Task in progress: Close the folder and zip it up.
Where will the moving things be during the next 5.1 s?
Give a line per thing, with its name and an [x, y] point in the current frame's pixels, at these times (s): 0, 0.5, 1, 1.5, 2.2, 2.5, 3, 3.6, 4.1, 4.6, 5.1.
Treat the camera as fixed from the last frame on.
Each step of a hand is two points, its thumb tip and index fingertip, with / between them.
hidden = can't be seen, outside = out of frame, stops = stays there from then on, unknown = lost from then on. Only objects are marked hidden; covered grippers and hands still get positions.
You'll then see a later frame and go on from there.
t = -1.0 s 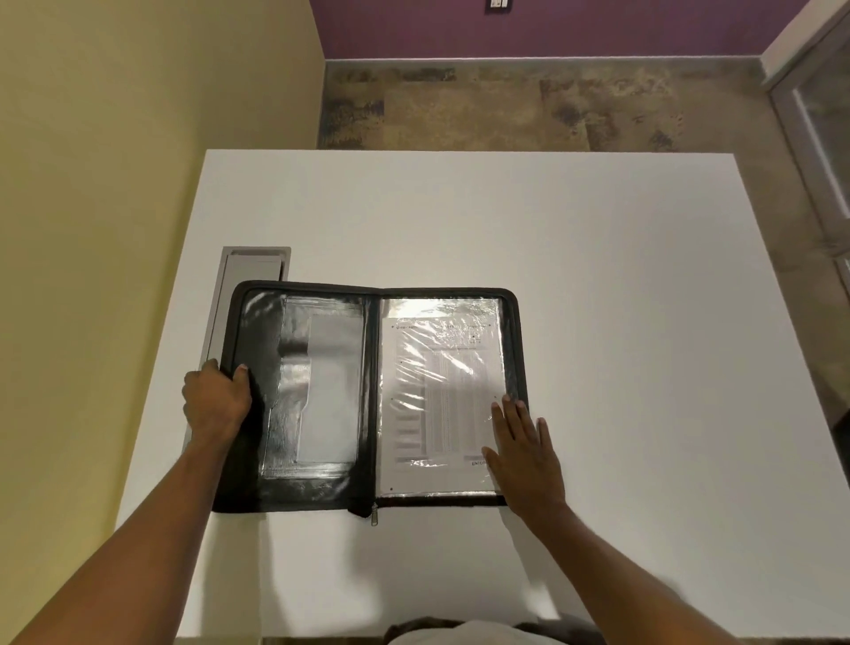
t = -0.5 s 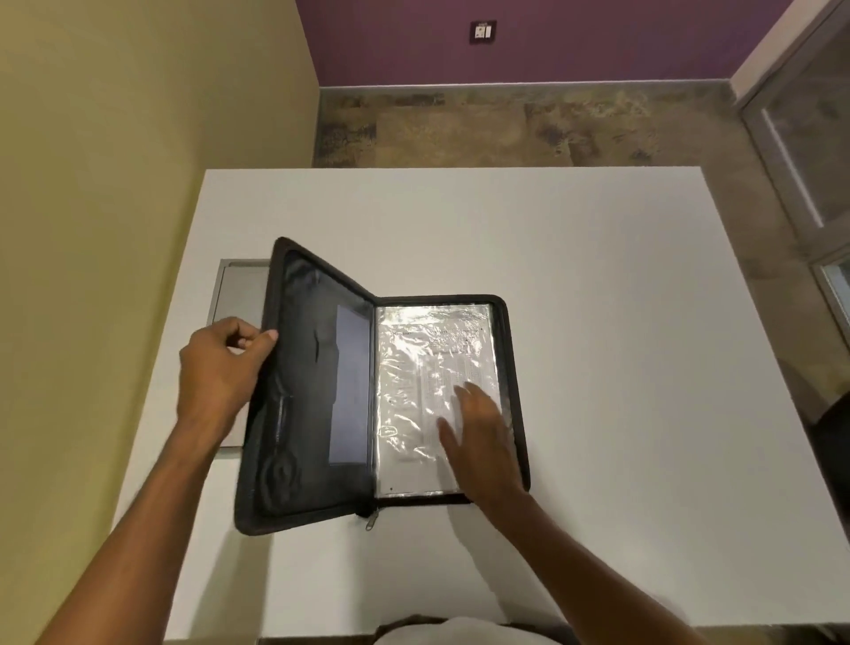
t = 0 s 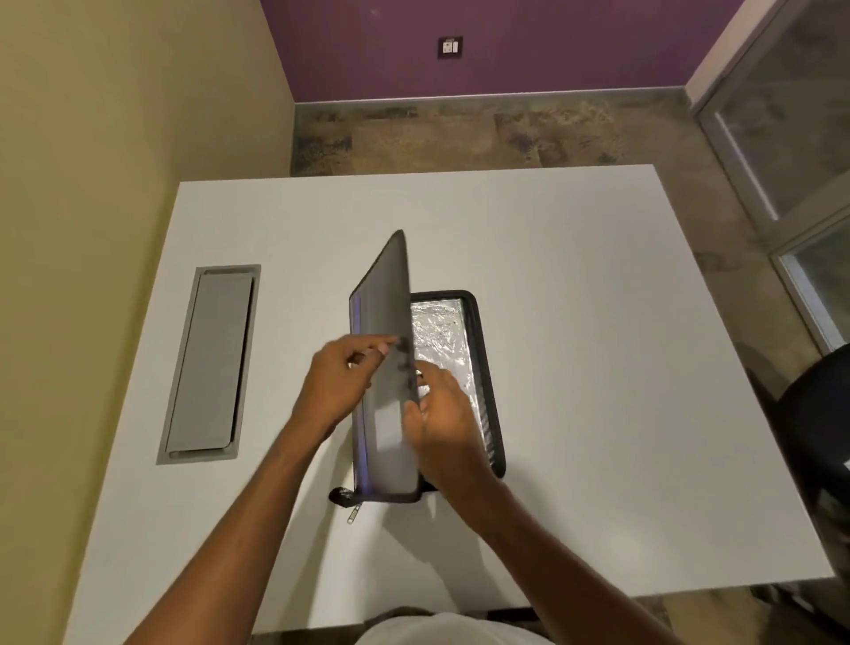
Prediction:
left hand: [382, 345]/[394, 334] [444, 444]/[435, 390] [427, 437]/[419, 394] [355, 510]/[357, 494] [355, 510]/[361, 518] [356, 510]/[352, 533] [346, 506]/[347, 523] [402, 512]/[393, 461] [488, 489]/[501, 437] stops
right hand: [415, 403]/[405, 370] [503, 422]/[493, 393] [495, 440]/[494, 407] [381, 515]/[381, 516] [361, 518]/[364, 526] [379, 509]/[382, 524] [439, 500]/[442, 513] [510, 486]/[510, 489] [514, 482]/[512, 488] [522, 441]/[523, 446] [503, 353]/[504, 358]

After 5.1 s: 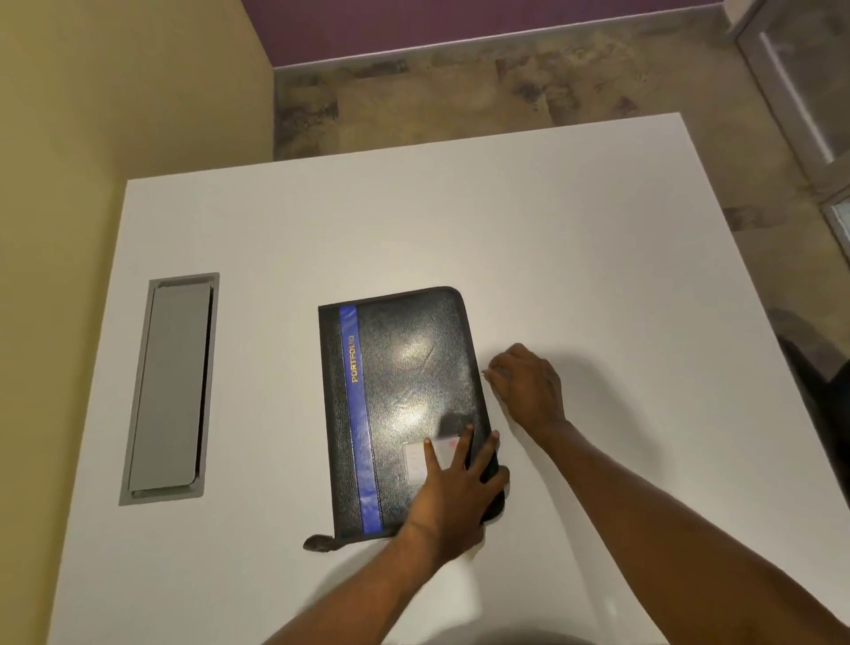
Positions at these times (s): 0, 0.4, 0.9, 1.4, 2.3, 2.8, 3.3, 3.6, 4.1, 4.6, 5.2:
black zippered portfolio folder with blue stripe: [408, 411] [406, 411] [408, 410] [409, 414] [409, 401] [412, 407] [403, 412] [407, 410] [407, 411] [392, 396] [334, 312]
left hand: [475, 524]/[493, 467] [477, 507]/[489, 476] [391, 335]/[374, 309] [370, 306]/[365, 300] [338, 305]/[314, 269] [340, 311]/[328, 284] [341, 339]/[319, 316] [346, 387]/[321, 362] [360, 439]/[334, 434] [344, 419]/[314, 402] [287, 329]/[265, 316]
right hand: [492, 368]/[494, 373] [474, 305]/[478, 308] [468, 303]/[474, 308] [469, 291]/[467, 292] [357, 285]/[359, 286] [340, 286]/[339, 290] [412, 322]/[418, 284] [441, 384]/[460, 344] [451, 433]/[481, 404] [438, 414]/[467, 389] [371, 318]/[401, 297]

